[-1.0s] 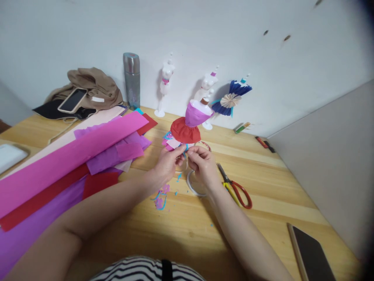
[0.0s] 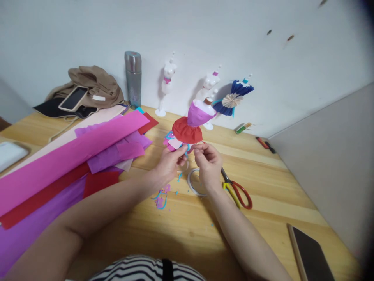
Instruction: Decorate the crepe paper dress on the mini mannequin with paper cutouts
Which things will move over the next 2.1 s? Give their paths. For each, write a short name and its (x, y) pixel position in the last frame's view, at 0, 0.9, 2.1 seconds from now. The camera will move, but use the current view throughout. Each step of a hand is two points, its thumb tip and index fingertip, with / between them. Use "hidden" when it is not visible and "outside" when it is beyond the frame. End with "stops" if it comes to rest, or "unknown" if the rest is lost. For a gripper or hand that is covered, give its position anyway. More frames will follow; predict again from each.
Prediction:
left hand: (191, 143)/(183, 147) (192, 146)/(185, 148) (182, 138)/(174, 148)
right hand: (193, 149)/(192, 150) (189, 146)/(193, 151) (183, 154)/(182, 154)

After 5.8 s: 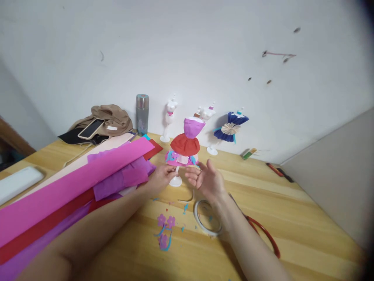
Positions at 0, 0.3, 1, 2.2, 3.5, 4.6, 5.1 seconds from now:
mini mannequin in purple and red crepe paper dress: (186, 144) (188, 149) (185, 146) (190, 149) (191, 151) (189, 154) (188, 155)
left hand: (180, 175)/(177, 176) (180, 178)/(182, 180) (181, 178)/(185, 177) (183, 181)/(181, 183) (184, 181)/(181, 183) (182, 183)/(182, 177) unknown
right hand: (201, 156)/(193, 164) (191, 163)/(193, 163) (190, 169)/(198, 157) (189, 168)/(198, 151) (190, 168)/(198, 154) (193, 166)/(199, 159) (191, 168)/(197, 160)

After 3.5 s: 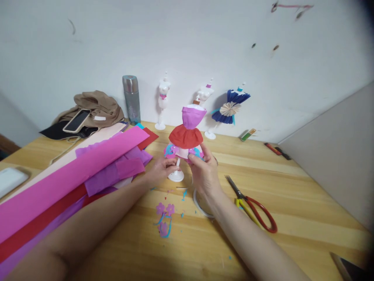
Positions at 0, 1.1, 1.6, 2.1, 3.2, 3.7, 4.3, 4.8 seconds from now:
mini mannequin in purple and red crepe paper dress: (186, 137) (184, 140) (184, 141) (183, 144) (185, 153) (189, 145) (185, 146) (190, 149)
right hand: (187, 154)/(194, 139) (189, 153)/(196, 145) (188, 155)/(194, 146) (191, 152)/(190, 150) (181, 148)/(184, 144) (188, 137)/(191, 137) (186, 138)/(188, 139) (189, 178)/(192, 176)

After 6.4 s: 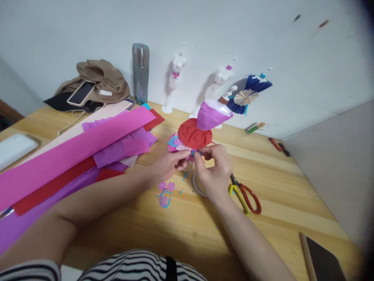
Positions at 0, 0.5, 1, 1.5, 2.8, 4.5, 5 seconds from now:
mini mannequin in purple and red crepe paper dress: (196, 133) (193, 134) (194, 135) (194, 134) (194, 134) hidden (205, 128)
scissors with red and yellow handles: (239, 189) (239, 189) (239, 189) hidden hidden (238, 189) (260, 190)
right hand: (197, 151)/(196, 156) (197, 156)/(193, 159) (194, 161)/(187, 161) (210, 154)/(207, 155) (199, 158)/(192, 158) (238, 198)/(238, 188) (259, 200)/(254, 180)

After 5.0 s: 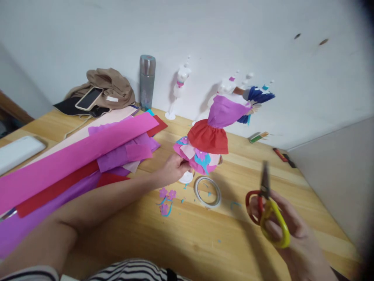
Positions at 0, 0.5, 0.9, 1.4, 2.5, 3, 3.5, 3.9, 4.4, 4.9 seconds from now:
mini mannequin in purple and red crepe paper dress: (209, 136) (217, 144) (224, 151) (226, 155) (229, 162) (229, 163) (230, 164) (230, 165) (225, 158) (221, 152)
scissors with red and yellow handles: (266, 203) (255, 208) (247, 202) (247, 203) (247, 205) (247, 206) (248, 208) (249, 207) (246, 223) (255, 209)
right hand: (265, 213)/(259, 191) (284, 218)/(225, 209) (273, 208)/(222, 204) (273, 205)/(223, 207) (265, 204)/(225, 212) (262, 209)/(225, 211) (255, 209)/(226, 212) (259, 210)/(227, 211) (240, 231)/(224, 223) (255, 211)/(229, 211)

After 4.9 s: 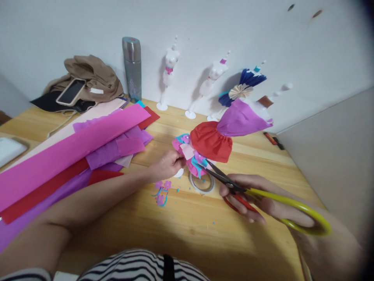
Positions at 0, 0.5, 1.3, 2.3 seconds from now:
mini mannequin in purple and red crepe paper dress: (212, 140) (214, 143) (213, 134) (220, 127)
scissors with red and yellow handles: (244, 192) (237, 188) (249, 191) (244, 165)
left hand: (185, 160)/(189, 165) (186, 162)/(191, 167) (192, 164)/(189, 171) (200, 169)/(192, 177)
right hand: (244, 194)/(220, 196) (253, 195)/(215, 191) (232, 188)/(229, 171) (238, 167)/(235, 154)

